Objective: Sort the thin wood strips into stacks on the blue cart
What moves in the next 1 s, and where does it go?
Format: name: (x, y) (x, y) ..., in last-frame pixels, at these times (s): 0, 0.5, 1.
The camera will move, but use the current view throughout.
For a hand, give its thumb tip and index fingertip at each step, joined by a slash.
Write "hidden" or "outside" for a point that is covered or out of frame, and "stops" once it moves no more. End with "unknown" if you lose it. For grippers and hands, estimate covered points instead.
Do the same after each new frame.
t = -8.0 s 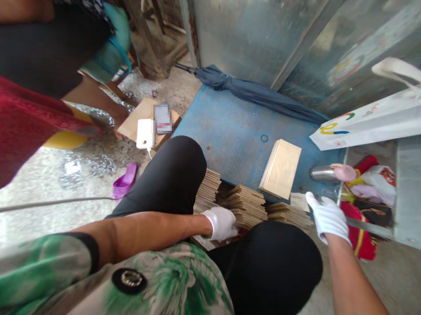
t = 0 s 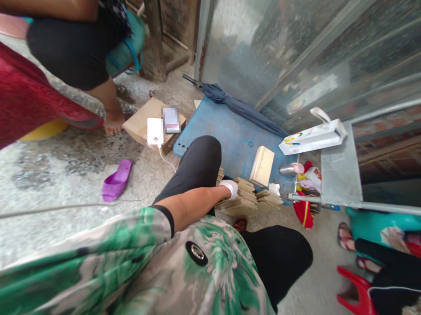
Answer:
left hand: (239, 197)/(234, 192) (233, 198)/(228, 193) (235, 205)/(227, 201)

